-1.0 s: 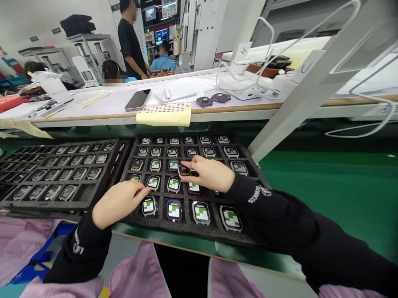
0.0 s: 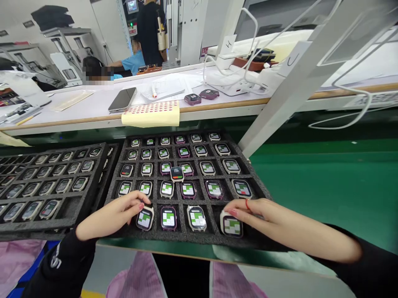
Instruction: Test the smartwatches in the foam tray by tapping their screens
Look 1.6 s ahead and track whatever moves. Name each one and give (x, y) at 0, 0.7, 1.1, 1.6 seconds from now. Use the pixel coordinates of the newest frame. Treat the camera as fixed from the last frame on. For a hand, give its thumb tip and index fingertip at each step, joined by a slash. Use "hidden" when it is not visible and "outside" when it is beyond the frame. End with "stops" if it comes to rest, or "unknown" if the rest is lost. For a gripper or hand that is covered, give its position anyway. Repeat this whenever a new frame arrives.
silver smartwatch: (145, 218) (155, 145) (164, 154) (167, 160)
silver smartwatch: (231, 223) (184, 145) (183, 153) (184, 157)
left hand: (144, 203)/(148, 206) (164, 148)/(158, 131) (164, 157)/(167, 141) (164, 156)/(171, 147)
right hand: (227, 207)/(228, 219) (177, 145)/(176, 138) (177, 150)/(175, 148) (179, 150)/(176, 152)

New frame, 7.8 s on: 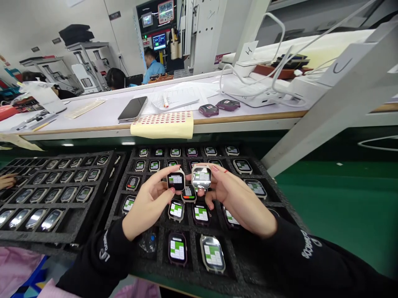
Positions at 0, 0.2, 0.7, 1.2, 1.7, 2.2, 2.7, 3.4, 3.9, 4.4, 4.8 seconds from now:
silver smartwatch: (176, 180) (175, 180) (173, 178) (171, 178) (171, 181) (172, 182) (168, 182) (162, 196) (158, 201) stops
silver smartwatch: (201, 178) (203, 176) (204, 176) (200, 176) (199, 179) (198, 179) (197, 180) (216, 197) stops
purple smartwatch: (177, 249) (177, 249) (177, 249) (177, 249) (177, 249) (177, 249) (177, 249) (177, 249) (177, 249) (180, 259) (180, 253)
silver smartwatch: (213, 254) (213, 254) (213, 254) (213, 254) (213, 254) (213, 254) (213, 254) (213, 254) (213, 254) (217, 264) (216, 259)
left hand: (176, 188)/(179, 167) (175, 189)/(178, 167) (177, 187)/(176, 165) (177, 186)/(174, 165) (173, 181)/(175, 169) (178, 189)/(177, 169) (176, 187)/(175, 172) (167, 187)/(169, 187) (178, 231)/(177, 240) (178, 240)/(188, 255) (179, 234)/(186, 242)
right hand: (206, 165)/(192, 167) (210, 164)/(195, 165) (211, 163)/(195, 165) (198, 180)/(191, 166) (197, 178)/(190, 169) (198, 179)/(190, 169) (193, 191)/(190, 167) (213, 203)/(209, 180) (212, 236)/(222, 255) (215, 241)/(216, 257) (214, 238)/(213, 253)

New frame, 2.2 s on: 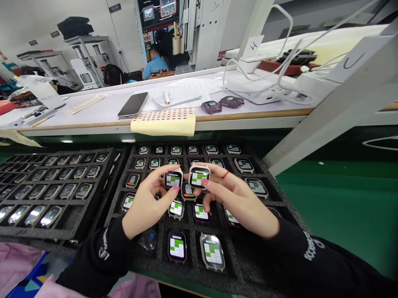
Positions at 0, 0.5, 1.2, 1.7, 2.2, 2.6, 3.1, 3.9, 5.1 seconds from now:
silver smartwatch: (173, 180) (169, 180) (163, 193) (158, 199) (158, 199) (158, 199) (158, 199) (158, 199) hidden
silver smartwatch: (199, 177) (199, 178) (217, 195) stops
purple smartwatch: (177, 246) (177, 246) (177, 246) (177, 246) (180, 257) (180, 251) stops
silver smartwatch: (212, 252) (212, 252) (212, 252) (212, 252) (217, 262) (216, 257) (216, 262) (200, 220) (180, 197)
left hand: (178, 187)/(178, 167) (176, 185)/(175, 169) (167, 185)/(170, 185) (178, 229)/(176, 238) (178, 238)/(188, 253) (179, 232)/(186, 240) (217, 283)/(219, 238) (202, 239)/(208, 197) (172, 208)/(193, 186)
right hand: (199, 177)/(191, 166) (194, 189)/(191, 165) (213, 201)/(210, 178) (212, 234)/(222, 253) (215, 240)/(216, 255) (214, 236)/(213, 252) (214, 245)/(214, 256) (202, 199)/(196, 205) (178, 200)/(193, 209)

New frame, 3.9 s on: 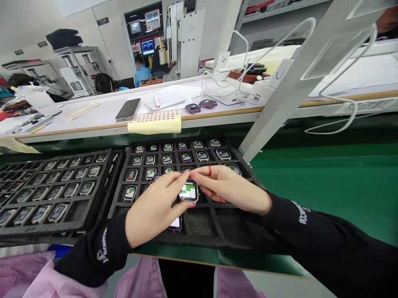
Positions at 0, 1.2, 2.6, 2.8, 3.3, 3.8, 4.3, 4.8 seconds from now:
purple smartwatch: (176, 223) (176, 223) (177, 209) (188, 180) (186, 174) (188, 173) stops
silver smartwatch: (188, 191) (172, 174) (163, 171) (164, 171) (170, 174) stops
left hand: (191, 204)/(192, 173) (166, 179)/(182, 166) (171, 178)/(166, 161) (173, 178)/(169, 163) (170, 175)/(175, 165) (173, 178)/(176, 165) (173, 178)/(176, 165) (171, 175)/(176, 166)
right hand: (187, 172)/(185, 183) (170, 174)/(183, 183) (172, 195)/(172, 205) (183, 171)/(183, 177) (184, 167)/(181, 170) (183, 173)/(181, 171) stops

